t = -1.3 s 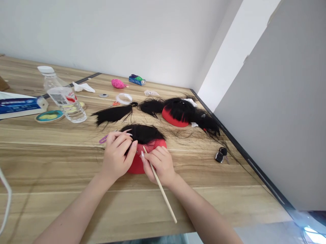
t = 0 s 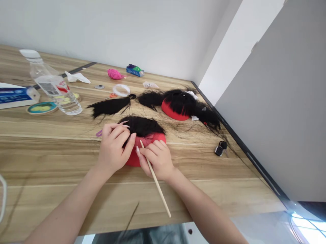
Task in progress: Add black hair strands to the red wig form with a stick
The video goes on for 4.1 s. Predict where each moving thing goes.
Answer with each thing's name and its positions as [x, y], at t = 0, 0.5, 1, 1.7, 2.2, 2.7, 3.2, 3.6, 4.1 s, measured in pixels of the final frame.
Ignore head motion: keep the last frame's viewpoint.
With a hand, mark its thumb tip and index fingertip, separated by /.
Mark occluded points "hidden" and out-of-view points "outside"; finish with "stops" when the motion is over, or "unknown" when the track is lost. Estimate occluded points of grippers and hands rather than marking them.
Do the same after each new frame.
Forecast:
long thin wooden stick: [155, 178] [160, 177] [164, 173] [163, 174] [161, 175] [160, 173] [162, 173] stops
right hand: [139, 153]/[139, 154] [143, 152]/[138, 147] [149, 150]/[143, 145] [147, 150]/[143, 147] stops

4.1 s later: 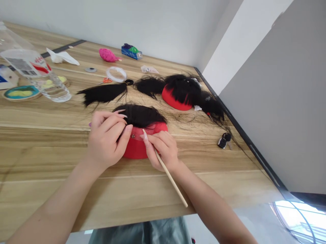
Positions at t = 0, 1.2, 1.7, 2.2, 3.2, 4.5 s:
long thin wooden stick: [165, 168] [172, 167] [181, 152] [183, 145] [183, 137] [181, 146]
left hand: [130, 129]/[130, 133] [124, 139]/[125, 144] [141, 136]/[137, 137] [144, 134]/[136, 140] [143, 137]/[136, 145] [144, 138]/[139, 142]
right hand: [147, 142]/[142, 141] [152, 144]/[141, 141] [163, 136]/[152, 143] [167, 130]/[155, 139] [169, 126]/[158, 134] [159, 131]/[151, 137]

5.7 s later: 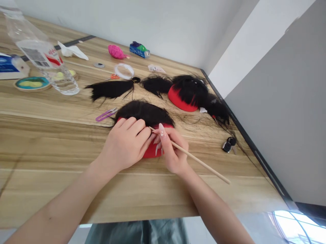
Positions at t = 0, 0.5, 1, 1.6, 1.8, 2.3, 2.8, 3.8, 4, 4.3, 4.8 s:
long thin wooden stick: [190, 155] [191, 152] [186, 159] [184, 160] [184, 160] [180, 164] [179, 164] [177, 164] stops
right hand: [161, 135]/[153, 133] [163, 133]/[156, 131] [160, 136]/[154, 133] [158, 136]/[154, 134] [158, 136]/[153, 133] [156, 138]/[152, 134] stops

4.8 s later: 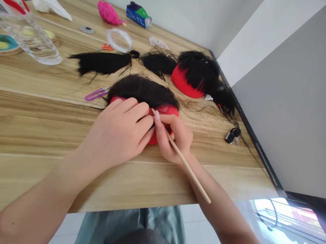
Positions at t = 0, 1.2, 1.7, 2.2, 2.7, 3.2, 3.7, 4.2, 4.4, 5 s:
long thin wooden stick: [181, 156] [199, 145] [205, 135] [205, 126] [205, 120] [196, 110] [197, 114] stops
left hand: [152, 127]/[146, 128] [151, 119]/[141, 122] [156, 123]/[139, 125] [154, 121]/[141, 128] [154, 123]/[140, 131] [152, 125]/[137, 133] [152, 121]/[140, 126] [152, 120]/[140, 124] [154, 120]/[140, 124] [151, 119]/[139, 127]
right hand: [158, 124]/[153, 121] [170, 116]/[162, 117] [184, 110]/[167, 117] [190, 105]/[169, 119] [196, 102]/[172, 116] [200, 102]/[178, 111] [195, 104]/[175, 113] [192, 106]/[175, 115] stops

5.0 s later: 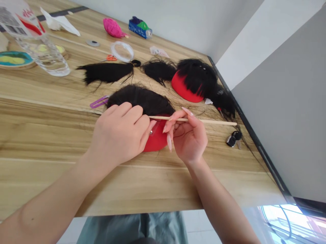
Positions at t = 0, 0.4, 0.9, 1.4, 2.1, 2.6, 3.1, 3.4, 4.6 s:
left hand: [152, 124]/[140, 132] [152, 127]/[141, 134] [154, 130]/[143, 138] [153, 130]/[142, 138] [149, 133]/[142, 140] [150, 133]/[142, 139] [150, 133]/[143, 139] [148, 135]/[142, 143] [146, 126]/[138, 133]
right hand: [190, 111]/[174, 123] [189, 110]/[173, 121] [182, 109]/[171, 120] [181, 110]/[170, 120] [180, 111]/[169, 121] stops

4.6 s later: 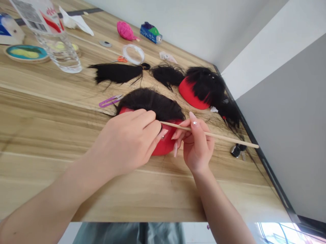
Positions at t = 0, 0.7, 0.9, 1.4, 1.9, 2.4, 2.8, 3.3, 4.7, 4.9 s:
long thin wooden stick: [209, 134] [214, 162] [202, 179] [177, 188] [219, 149] [215, 146] [202, 127] [198, 124] [218, 145] [218, 142]
left hand: [160, 131]/[150, 138] [153, 118]/[142, 128] [154, 119]/[143, 130] [154, 119]/[143, 129] [152, 117]/[142, 128] [152, 117]/[142, 127] [151, 117]/[143, 127] [151, 116]/[142, 128] [155, 122]/[145, 130] [157, 125]/[149, 134]
right hand: [194, 120]/[182, 127] [177, 137]/[172, 138] [171, 143]/[166, 143] [159, 149]/[156, 144] [184, 131]/[177, 128] [184, 131]/[173, 131] [195, 121]/[189, 123] [197, 119]/[191, 124] [199, 128]/[182, 132] [201, 125]/[183, 132]

